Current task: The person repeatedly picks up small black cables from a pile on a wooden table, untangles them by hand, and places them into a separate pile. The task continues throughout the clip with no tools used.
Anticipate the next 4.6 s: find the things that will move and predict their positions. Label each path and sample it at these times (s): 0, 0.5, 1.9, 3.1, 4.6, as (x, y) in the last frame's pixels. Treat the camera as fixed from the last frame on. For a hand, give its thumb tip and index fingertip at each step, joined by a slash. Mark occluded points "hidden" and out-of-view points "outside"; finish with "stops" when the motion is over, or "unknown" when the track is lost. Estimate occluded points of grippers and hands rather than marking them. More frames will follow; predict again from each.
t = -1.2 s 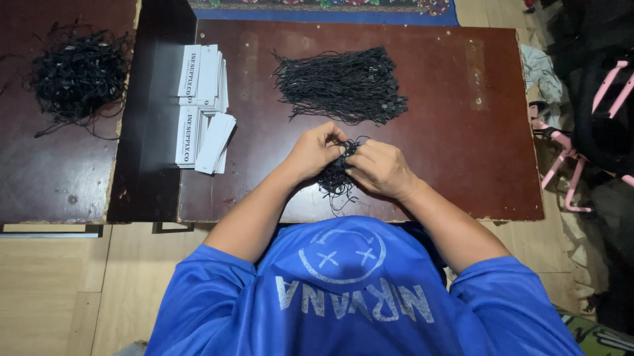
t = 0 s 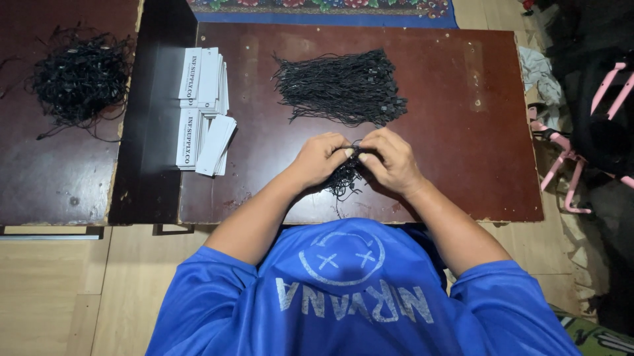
small tangled bunch of black cables: (344, 174) (346, 174) (339, 170) (339, 170) (335, 162)
thin black cable: hidden (357, 151) (340, 128) (341, 126) hidden
left hand: (351, 151)/(351, 153) (344, 155)/(352, 153) (298, 121)/(294, 121) (301, 128)/(301, 127) (318, 137)/(328, 132)
right hand: (360, 152)/(359, 146) (362, 156)/(364, 154) (384, 134)/(382, 130) (387, 137)/(379, 137) (359, 157)/(364, 159)

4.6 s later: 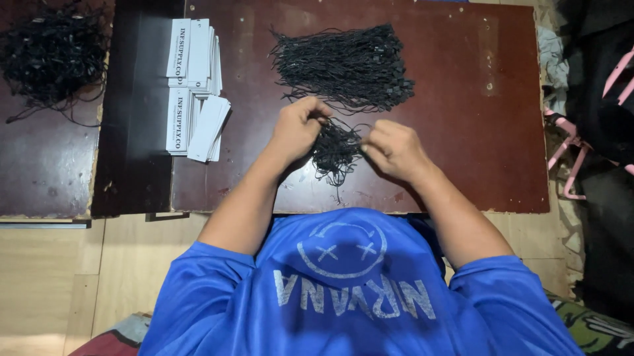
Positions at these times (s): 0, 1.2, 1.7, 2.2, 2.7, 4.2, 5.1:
small tangled bunch of black cables: (336, 147) (342, 159) (341, 157) (342, 159) (346, 161) (344, 163) (339, 159)
thin black cable: hidden hidden hidden hidden (361, 139) (366, 141) (342, 114)
left hand: (319, 121)/(330, 116) (355, 144)/(356, 133) (343, 141)/(347, 136) (347, 141)/(349, 135) (357, 153)/(358, 148) (362, 154)/(359, 130) (297, 103)/(288, 108)
right hand: (363, 144)/(368, 146) (352, 158)/(361, 160) (351, 156)/(363, 162) (352, 156)/(365, 160) (371, 139)/(370, 136) (377, 133)/(379, 136) (388, 119)/(384, 119)

